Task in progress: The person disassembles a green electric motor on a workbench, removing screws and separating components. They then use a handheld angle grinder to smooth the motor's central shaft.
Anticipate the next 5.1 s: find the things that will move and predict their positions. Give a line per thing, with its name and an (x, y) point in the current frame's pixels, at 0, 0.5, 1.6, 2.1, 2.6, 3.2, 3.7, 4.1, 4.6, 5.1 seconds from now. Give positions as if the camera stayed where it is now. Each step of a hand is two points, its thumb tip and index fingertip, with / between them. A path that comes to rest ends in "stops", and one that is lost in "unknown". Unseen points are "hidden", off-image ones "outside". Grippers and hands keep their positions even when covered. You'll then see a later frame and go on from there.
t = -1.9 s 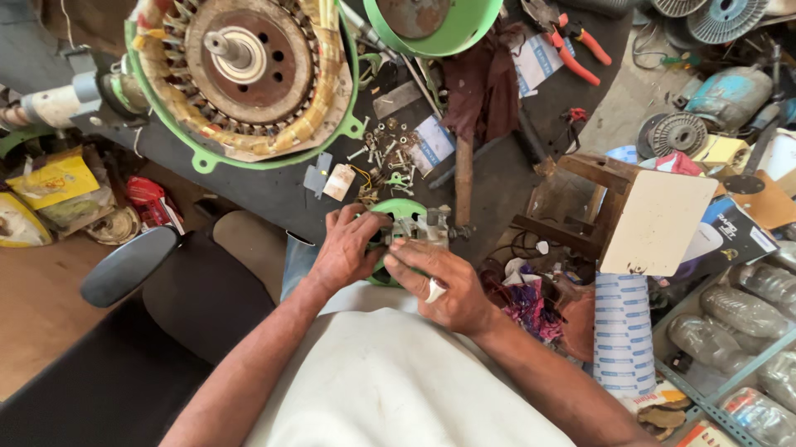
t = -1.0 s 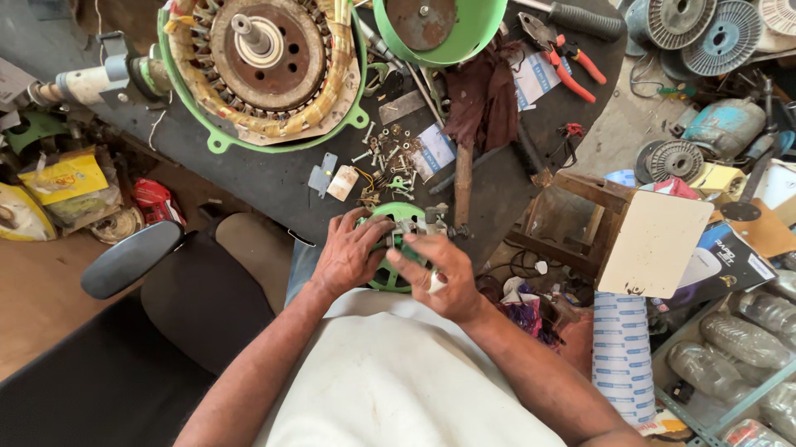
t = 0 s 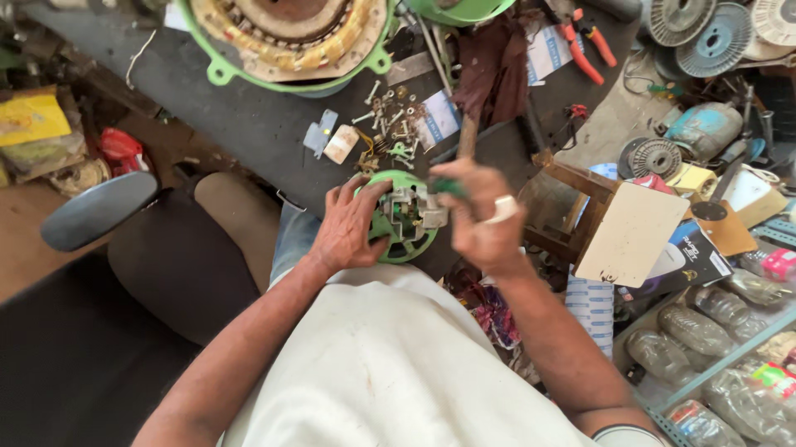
green-handled screwdriver: (445, 187) (436, 204) (430, 210) (433, 206) (416, 203) (421, 207) (455, 225) (455, 222) (447, 241) (539, 180)
left hand: (386, 239)/(389, 180) (411, 240)/(392, 188) (401, 250)/(388, 194) (398, 252)/(388, 193) (398, 249)/(390, 190) (399, 250)/(390, 194) (408, 249)/(403, 194) (407, 251)/(404, 194) (411, 252)/(409, 199) (391, 248)/(391, 195)
right hand: (449, 190)/(445, 171) (437, 213)/(447, 189) (428, 219)/(431, 199) (432, 213)/(436, 195) (419, 220)/(421, 210) (433, 235)/(441, 233) (437, 243)/(441, 239) (439, 237)/(431, 209) (423, 223)/(430, 222) (526, 193)/(533, 184)

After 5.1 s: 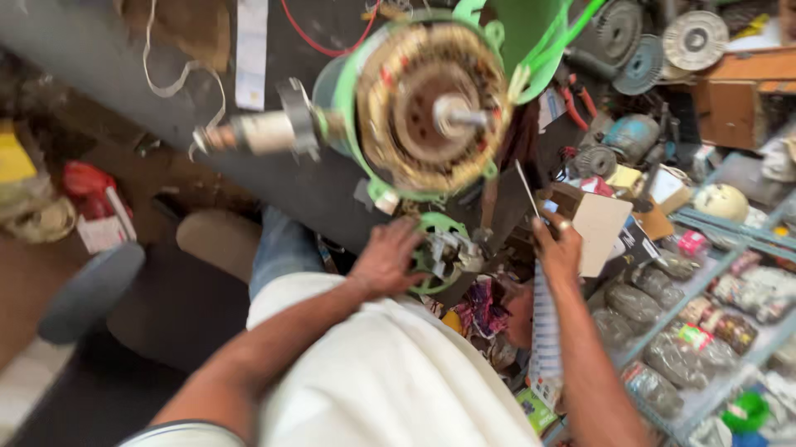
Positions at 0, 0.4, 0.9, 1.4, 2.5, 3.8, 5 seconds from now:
green-handled screwdriver: (534, 206) (533, 157) (540, 177) stops
left hand: (425, 277)/(422, 230) (319, 160)/(236, 158) (312, 182)/(295, 130) (309, 185)/(302, 146) (310, 183)/(309, 164) (303, 177)/(300, 163) (298, 172)/(290, 155)
right hand: (535, 224)/(537, 214) (490, 187)/(499, 173) (465, 202)/(475, 164) (472, 188)/(469, 170) (463, 190)/(457, 181) (466, 194)/(455, 185) (458, 196)/(457, 189)

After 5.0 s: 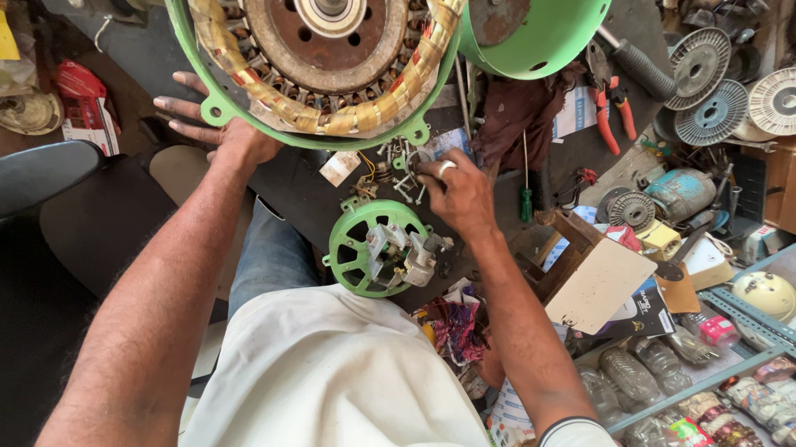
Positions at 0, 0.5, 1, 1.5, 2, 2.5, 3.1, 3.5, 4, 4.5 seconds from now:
green dome-shaped motor cover: (532, 27) (532, 27) (532, 27) (532, 27) (532, 27) (532, 27) (532, 27) (532, 27) outside (522, 114)
left hand: (275, 120)/(273, 101) (247, 79)/(215, 58) (301, 133)/(182, 92) (356, 280)/(355, 265) (294, 194)/(258, 167) (175, 87)/(137, 82) (181, 77)/(144, 80) (180, 86)/(147, 89) (185, 95)/(156, 98) (182, 92)/(153, 92)
right hand: (423, 177)/(423, 169) (420, 173)/(424, 164) (477, 204)/(477, 195) (406, 300)/(406, 291) (478, 221)/(477, 213) (425, 133)/(422, 119) (417, 140)/(405, 124) (452, 119)/(455, 100) (513, 42)/(539, 15) (569, 123)/(594, 73)

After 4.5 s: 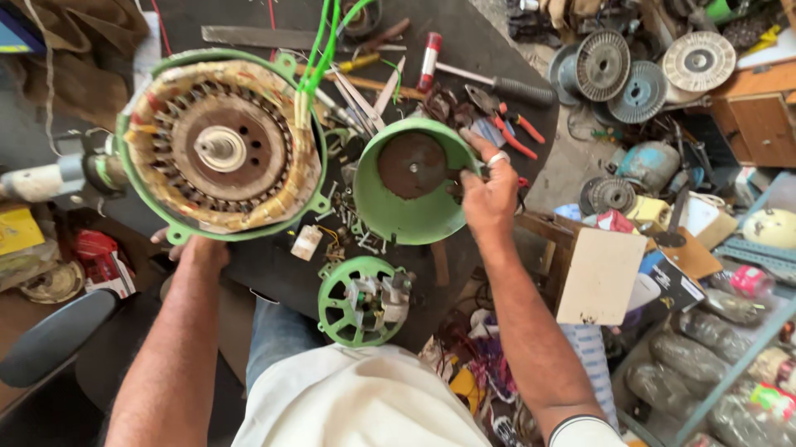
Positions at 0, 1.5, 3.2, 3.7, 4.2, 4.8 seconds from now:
green dome-shaped motor cover: (418, 181) (550, 202) hidden hidden hidden hidden
maroon cloth rag: (434, 158) (434, 158) (434, 158) (418, 140) (436, 149) (436, 149)
left hand: (168, 239)/(146, 247) (164, 239)/(142, 244) (155, 240)/(126, 246) (156, 218)/(123, 234) (260, 264)/(243, 220) (271, 253)/(267, 222)
right hand: (466, 172)/(468, 132) (518, 197)/(488, 178) outside (410, 179)/(424, 150) (430, 230)/(434, 216) (422, 290)/(425, 276)

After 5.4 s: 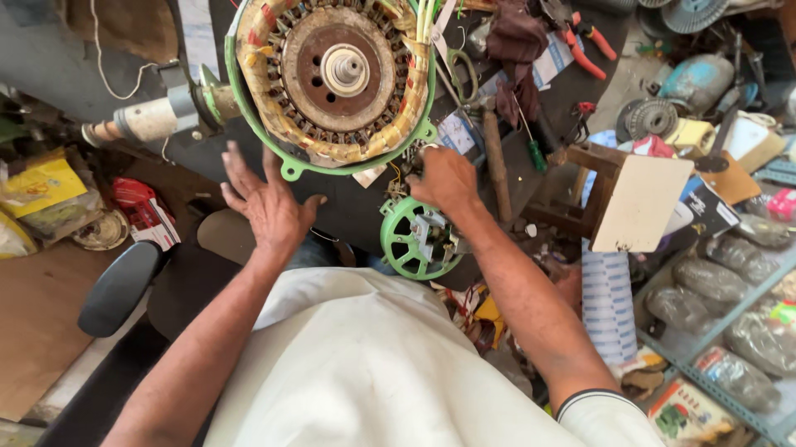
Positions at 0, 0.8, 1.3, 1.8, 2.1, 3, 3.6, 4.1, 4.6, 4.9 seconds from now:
small round metal bushing: hidden hidden (478, 129) (495, 127) (495, 127) (487, 121) (536, 157) (539, 204) (593, 272) (579, 245)
left hand: (322, 200)/(270, 142) (357, 203)/(280, 140) (353, 205)/(279, 132) (353, 204)/(271, 132) (346, 199)/(297, 152) (324, 256)/(314, 250) (506, 140)/(496, 109) (471, 180)/(472, 146) (490, 212)/(498, 171) (499, 224)/(495, 177)
right hand: (413, 178)/(427, 163) (447, 162)/(430, 141) (475, 140)/(470, 114) (510, 159)/(512, 131) (528, 190)/(532, 167) (468, 120)/(476, 98) (518, 148)/(525, 128) (522, 186)/(530, 154) (530, 231)/(548, 219) (522, 202)/(524, 189)

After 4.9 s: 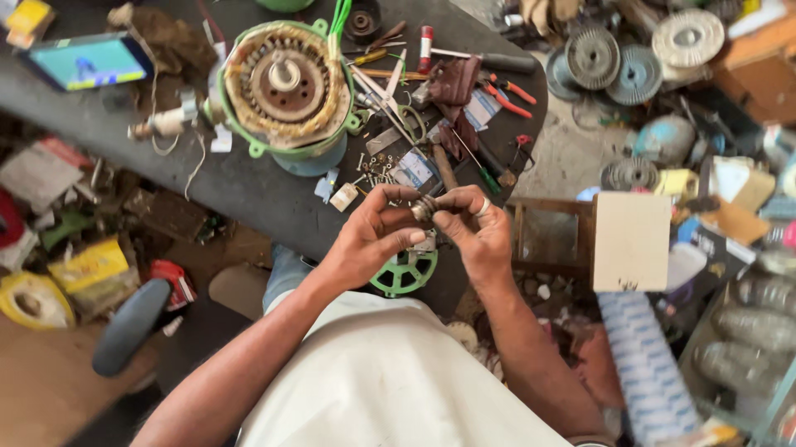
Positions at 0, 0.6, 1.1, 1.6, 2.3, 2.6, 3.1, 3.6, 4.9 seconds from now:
small round metal bushing: (424, 209) (232, 124) outside (150, 6) (139, 16) outside outside outside (70, 13)
left hand: (416, 232)/(413, 198) (288, 180)/(281, 139) (223, 91)/(215, 47) (227, 108)/(220, 64) (214, 121)/(216, 76) (199, 76)/outside (205, 118)/(209, 59) (216, 105)/(218, 68) (207, 102)/(213, 69)
right hand: (434, 215)/(436, 205) (330, 183)/(321, 173) (346, 221)/(345, 211) (327, 215)/(328, 207) (252, 127)/(259, 119) (245, 119)/(262, 88) (240, 121)/(252, 94) (239, 101)/(240, 74) (245, 105)/(253, 84)

